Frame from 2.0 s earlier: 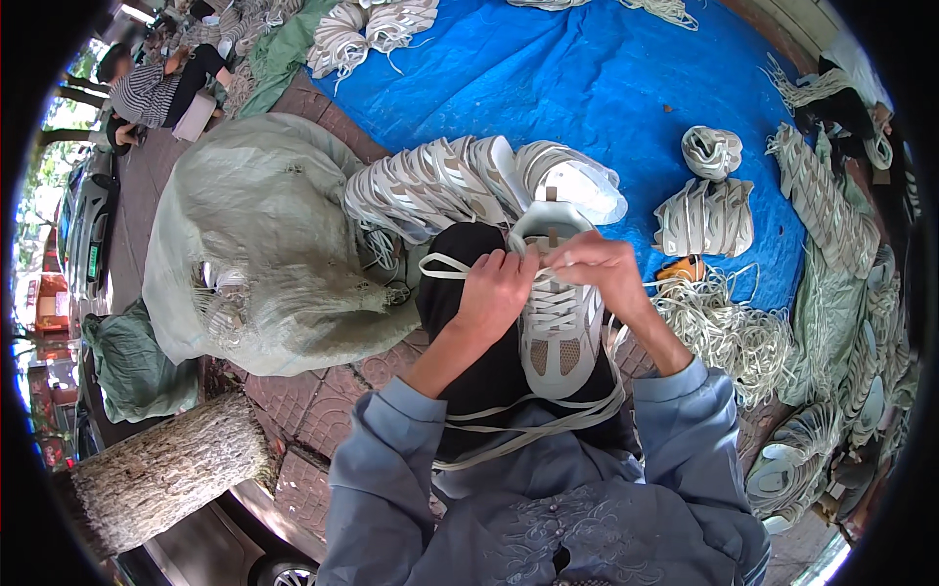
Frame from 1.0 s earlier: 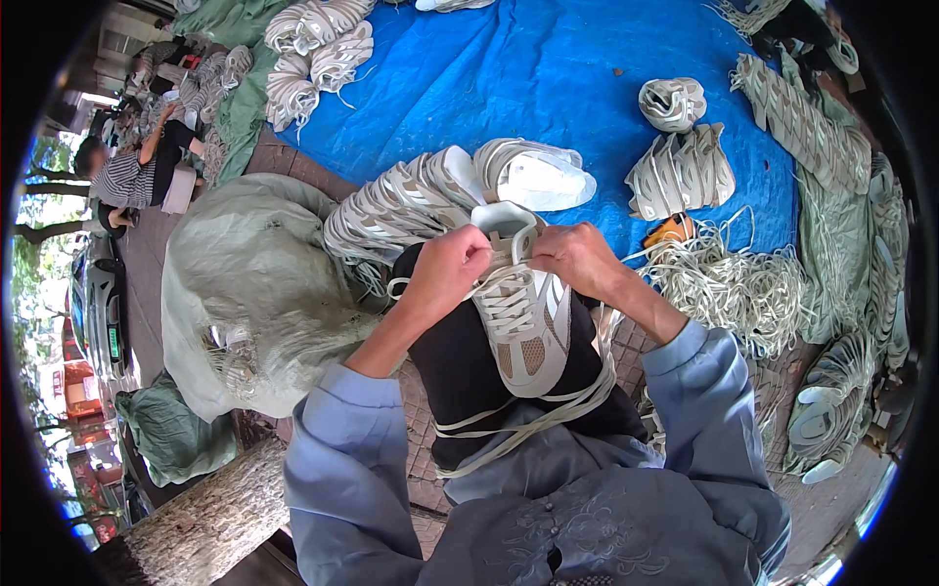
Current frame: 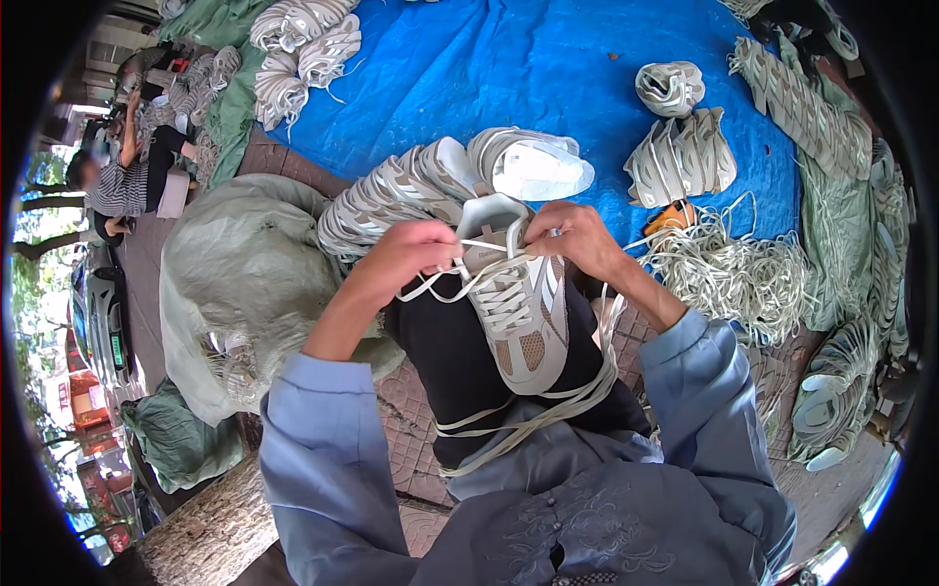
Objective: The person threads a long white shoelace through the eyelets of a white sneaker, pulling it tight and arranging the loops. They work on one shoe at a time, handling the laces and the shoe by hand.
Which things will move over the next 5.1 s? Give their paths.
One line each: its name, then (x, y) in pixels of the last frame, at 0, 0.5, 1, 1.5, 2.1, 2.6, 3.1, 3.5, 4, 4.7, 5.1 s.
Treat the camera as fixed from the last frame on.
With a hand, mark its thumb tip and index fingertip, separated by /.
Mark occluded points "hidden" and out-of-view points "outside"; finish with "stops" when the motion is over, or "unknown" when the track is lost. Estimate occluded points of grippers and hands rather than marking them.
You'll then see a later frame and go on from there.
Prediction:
white and beige laced sneaker upper: (516, 300) (514, 294) (400, 286) (343, 204) (372, 241) (369, 243) (497, 253) (568, 194) (537, 182) (518, 163) hidden
white shoelace threaded in sneaker: (496, 286) (488, 279) hidden hidden (323, 265) (326, 262) hidden hidden hidden hidden hidden
white and beige sneaker upper: hidden hidden hidden (465, 270) (476, 277) (484, 281) (539, 250) (606, 215) (574, 197) (556, 181) (553, 177)
left hand: (454, 252)/(453, 260) (358, 199)/(351, 189) (332, 213)/(339, 202) (261, 168)/(278, 164) (276, 211)/(295, 208) (323, 243)/(331, 236) (470, 274)/(477, 255) (533, 212)/(539, 201) (486, 142)/(477, 130) (505, 164)/(497, 147) (518, 181)/(511, 164)
right hand: (535, 254)/(534, 243) (573, 258)/(564, 252) (562, 195)/(545, 183) (574, 191)/(565, 183) (444, 285)/(449, 288) (492, 278)/(486, 268) (525, 262)/(507, 232) (549, 219)/(557, 201) (518, 200)/(522, 188) (572, 218)/(571, 209) (634, 189)/(642, 184)

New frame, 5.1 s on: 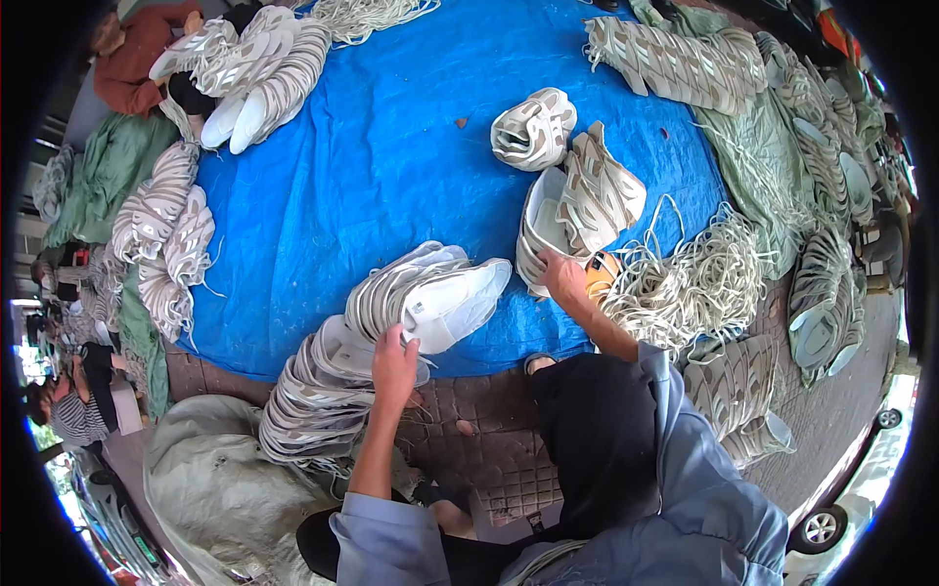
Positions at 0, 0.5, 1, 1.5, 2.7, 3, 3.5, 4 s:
white and beige unlaced sneaker upper: (541, 231) (611, 261) (627, 464) (529, 478) (478, 490) (474, 517) stops
long white shoelace: hidden hidden hidden hidden (543, 561) (525, 567) (540, 538) (533, 457)
left hand: (415, 343)/(400, 327) (461, 348)/(453, 326) (563, 480)/(542, 468) (411, 492)/(417, 442) (451, 506)/(408, 499) (476, 547)/(452, 537) outside (449, 549)/(472, 550)
right hand: (541, 272)/(547, 261) (625, 241)/(613, 223) (612, 430)/(576, 407) (632, 403)/(525, 331) (566, 547)/(561, 543) (547, 555)/(544, 551) (667, 416)/(672, 413) (678, 318)/(675, 306)

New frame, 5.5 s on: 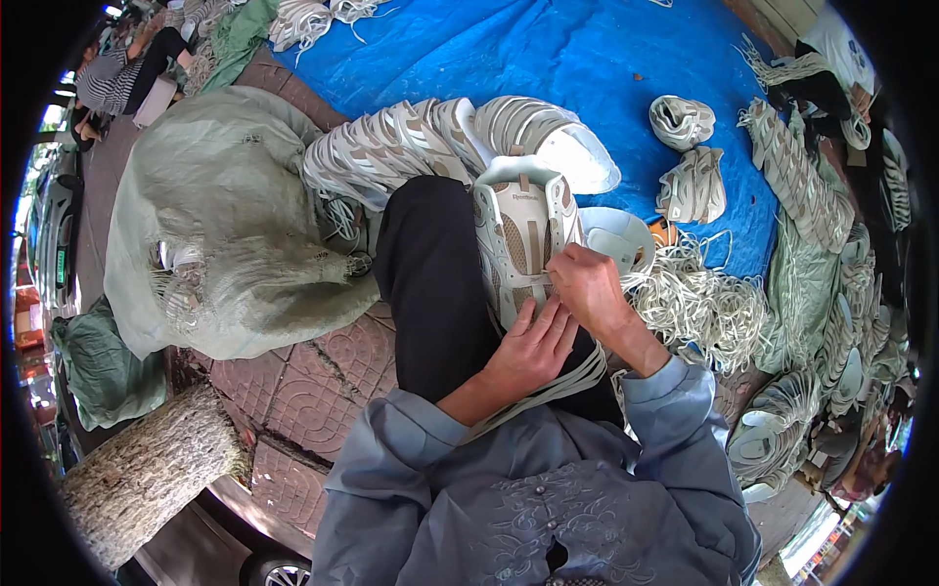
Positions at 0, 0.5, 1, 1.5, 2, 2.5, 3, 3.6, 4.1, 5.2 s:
white and beige unlaced sneaker upper: (528, 246) (520, 245) (523, 245) (523, 249) (512, 243) (504, 250) (504, 252) (498, 252) (497, 255) (501, 247)
long white shoelace: (565, 281) (546, 279) (542, 276) (530, 271) (532, 260) (518, 267) (518, 274) (515, 271) (512, 268) (496, 269)
left hand: (562, 350)/(572, 317) (556, 351)/(564, 319) (557, 348)/(565, 319) (517, 293)/(521, 283) (507, 270)/(507, 269) (514, 266)/(504, 263) (501, 276)/(500, 269) (509, 272)/(500, 270) (471, 245)/(474, 249) (67, 321)/(68, 305)
right hand: (559, 273)/(562, 276) (540, 275)/(540, 270) (547, 268)/(543, 265) (538, 260)/(533, 259) (536, 259)/(535, 251) (529, 263)/(521, 256) (532, 266)/(526, 252) (525, 261)/(521, 252) (555, 280)/(548, 254) (744, 246)/(738, 246)

